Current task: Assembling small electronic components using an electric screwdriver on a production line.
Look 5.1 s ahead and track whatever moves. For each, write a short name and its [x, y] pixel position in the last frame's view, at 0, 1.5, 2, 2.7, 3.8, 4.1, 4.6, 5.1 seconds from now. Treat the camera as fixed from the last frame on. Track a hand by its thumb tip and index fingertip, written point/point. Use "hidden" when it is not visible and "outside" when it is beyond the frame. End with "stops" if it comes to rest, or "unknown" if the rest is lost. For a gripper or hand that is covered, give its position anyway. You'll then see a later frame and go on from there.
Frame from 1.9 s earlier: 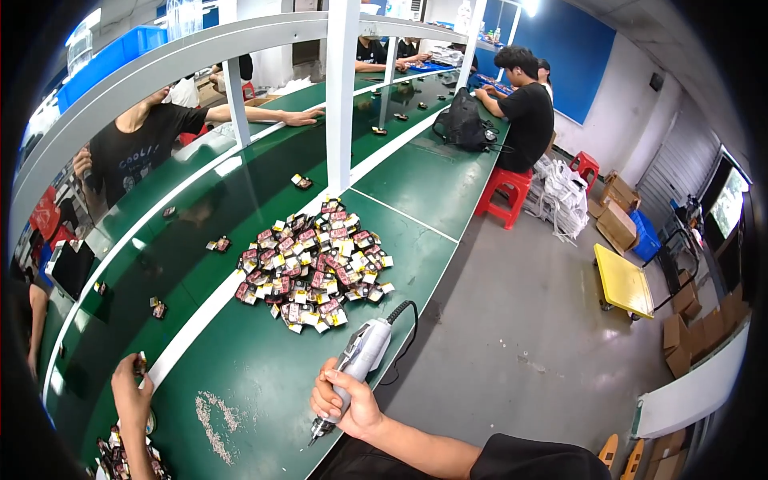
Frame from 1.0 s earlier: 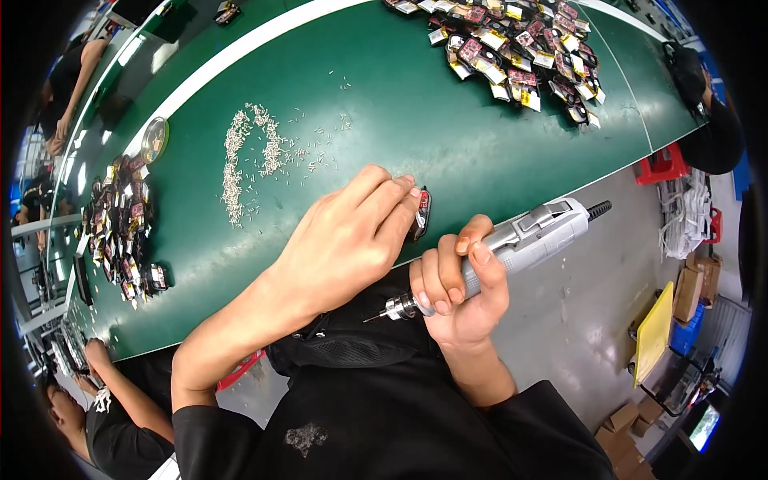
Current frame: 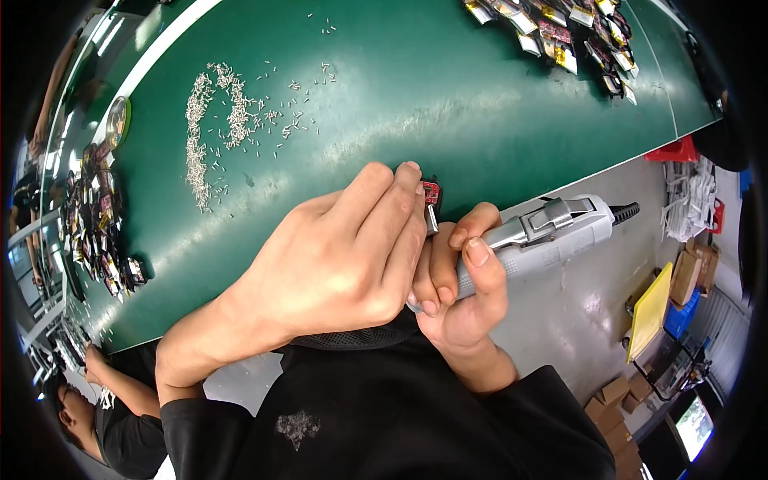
silver electric screwdriver: [522, 250] [528, 248] [573, 168] [574, 159] [567, 160] [571, 159] [566, 152] [566, 155]
left hand: [381, 229]/[407, 184] [378, 251]/[404, 194] [383, 229]/[398, 194] [385, 230]/[407, 191] [88, 190]/[74, 185] [84, 220]/[76, 211] [92, 260]/[77, 261] [93, 135]/[82, 128]
right hand: [473, 242]/[462, 239] [505, 254]/[489, 251] [699, 144]/[628, 122] [637, 141]/[569, 137] [559, 130]/[543, 137] [561, 127]/[545, 134] stops

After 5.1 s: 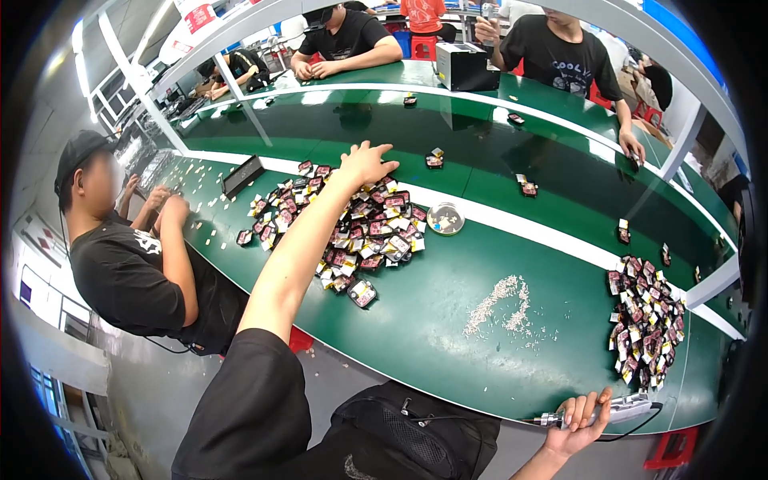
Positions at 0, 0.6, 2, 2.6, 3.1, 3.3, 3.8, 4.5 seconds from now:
silver electric screwdriver: [604, 412] [605, 412] [599, 416] [578, 418] [575, 418] [578, 418] [585, 412] [593, 411]
tiny silver screw: hidden hidden hidden hidden [493, 411] [503, 407] [501, 399] [511, 402]
left hand: [391, 169]/[385, 150] [329, 178]/[325, 178] [455, 294]/[458, 291] [485, 391]/[481, 398] [494, 402]/[485, 408] [495, 409]/[489, 407] [465, 342]/[474, 337] [367, 149]/[360, 141]

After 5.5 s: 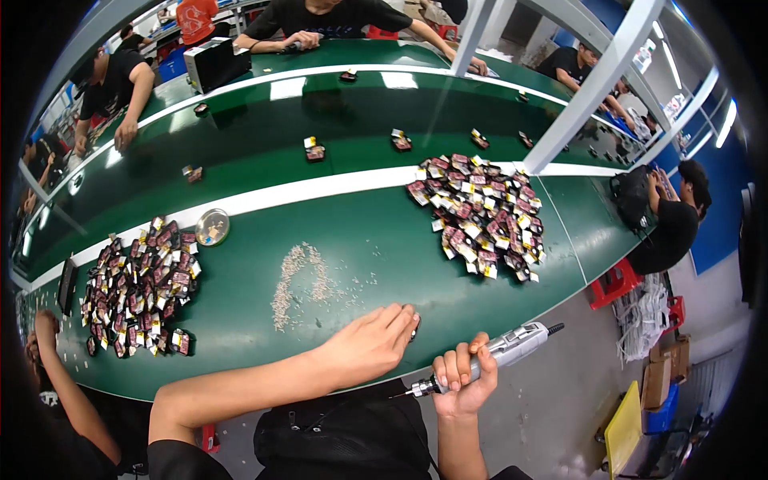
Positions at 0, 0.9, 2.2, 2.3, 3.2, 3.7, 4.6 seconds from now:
silver electric screwdriver: [492, 356] [478, 363] [522, 303] [519, 315] [472, 324] [478, 331] [479, 346]
small black electronic component with battery: [413, 331] [425, 351] [424, 349] [422, 354] [214, 298] stops
left hand: [396, 342]/[412, 316] [403, 371]/[417, 345] [402, 368]/[415, 344] [399, 373]/[414, 347] [254, 312]/[255, 291] [273, 319]/[274, 303] [363, 380]/[369, 382]
right hand: [487, 343]/[476, 349] [459, 361]/[451, 364] [476, 311]/[478, 317] [467, 320]/[472, 325] [474, 308]/[462, 313] [477, 314]/[466, 321] [492, 323]/[479, 330]

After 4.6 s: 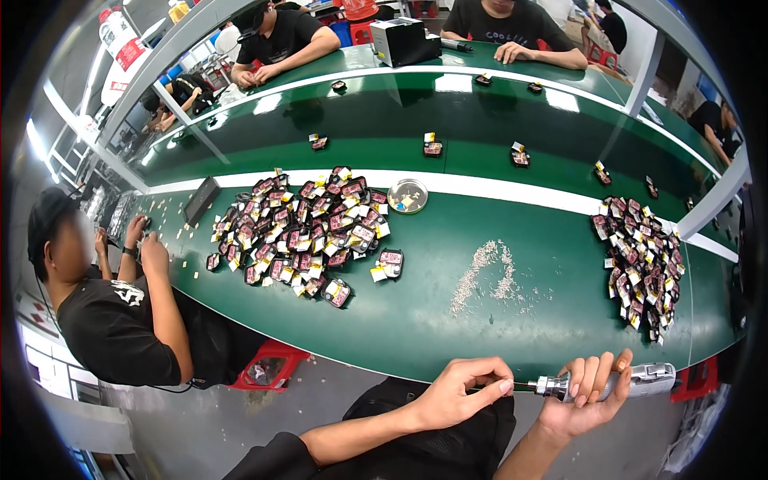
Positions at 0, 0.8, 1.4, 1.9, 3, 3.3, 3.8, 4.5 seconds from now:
silver electric screwdriver: [614, 383] [617, 384] [614, 379] [609, 377] [614, 388] [613, 381] [612, 367] [614, 363]
small black electronic component with battery: [318, 142] [318, 142] [318, 142] [318, 142] [318, 142] [318, 142] [318, 142] [268, 148]
tiny silver screw: hidden hidden [523, 389] [520, 387] [521, 389] [527, 384] [537, 372] hidden
left hand: [506, 385]/[508, 388] [515, 386]/[516, 393] [512, 388]/[518, 392] [510, 388]/[513, 393] [517, 383]/[513, 396] [518, 380]/[515, 388] [365, 245]/[371, 246] [271, 156]/[259, 152]
right hand: [631, 365]/[620, 369] [635, 366]/[623, 370] [635, 366]/[624, 366] [627, 360]/[619, 361] [645, 372]/[636, 370] [641, 366]/[633, 363] [636, 351]/[629, 348] [621, 349]/[615, 343]

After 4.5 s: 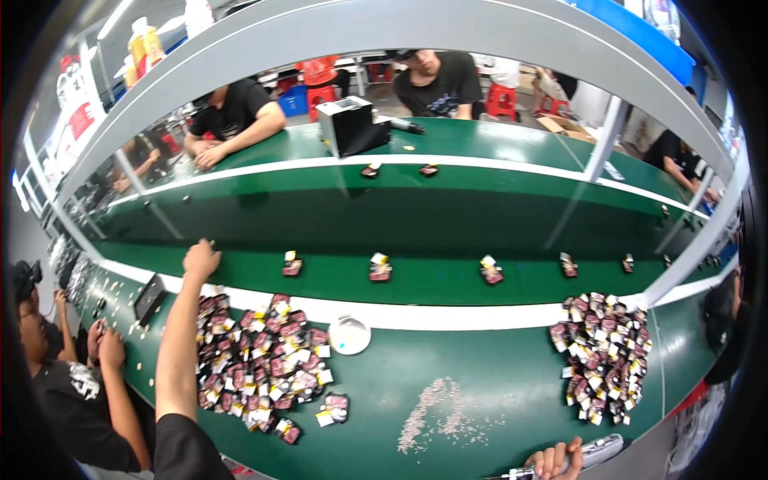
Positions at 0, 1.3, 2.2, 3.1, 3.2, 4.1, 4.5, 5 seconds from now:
silver electric screwdriver: [574, 461] outside outside [584, 470] [583, 470] [590, 459] [570, 463] [569, 463]
small black electronic component with battery: [211, 245] [564, 468] [546, 471] [533, 471] [533, 472] [283, 423] hidden hidden
left hand: [215, 254]/[203, 247] [511, 461]/[525, 449] outside/[517, 467] outside/[510, 473] outside/[511, 473] [285, 399]/[286, 372] [345, 404]/[352, 388] [402, 401]/[413, 392]
right hand: [581, 447]/[573, 445] outside outside [615, 461]/[594, 464] [613, 461]/[593, 464] [603, 449]/[599, 446] [582, 447]/[573, 451] [582, 450]/[574, 453]

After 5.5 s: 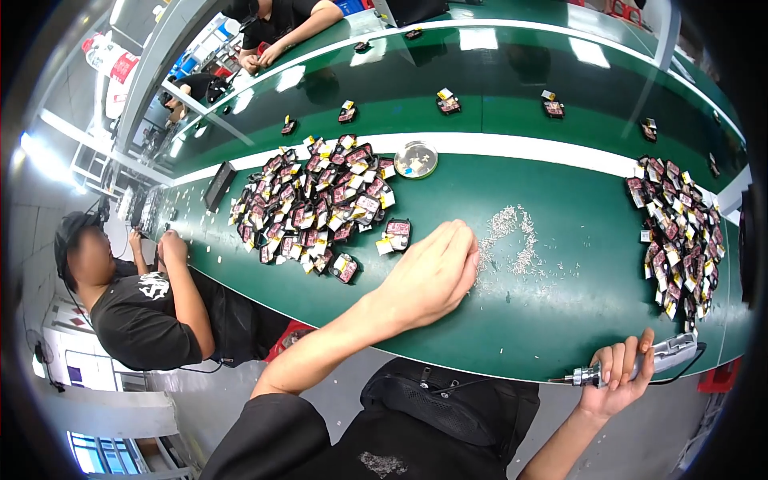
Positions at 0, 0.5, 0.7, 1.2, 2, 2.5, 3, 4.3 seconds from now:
silver electric screwdriver: [638, 362] [630, 374] [625, 376] [630, 370] [642, 341] [641, 343] [634, 367] [657, 388]
small black electronic component with battery: [288, 125] hidden hidden hidden [260, 139] [262, 126] [563, 323] [573, 363]
tiny silver screw: hidden [524, 362] [523, 366] [539, 362] [559, 346] [559, 349] [544, 370] [590, 378]
left hand: [470, 255]/[466, 255] [518, 358]/[516, 364] [523, 360]/[519, 371] [529, 361]/[526, 362] [253, 144]/[252, 140] [270, 127]/[266, 117] [527, 326]/[565, 305] [539, 368]/[572, 349]
right hand: [652, 342]/[643, 347] [678, 356]/[667, 353] [674, 358]/[661, 355] [670, 356]/[657, 351] [659, 325]/[654, 325] [660, 330]/[656, 323] [657, 351]/[650, 348] [695, 391]/[678, 378]

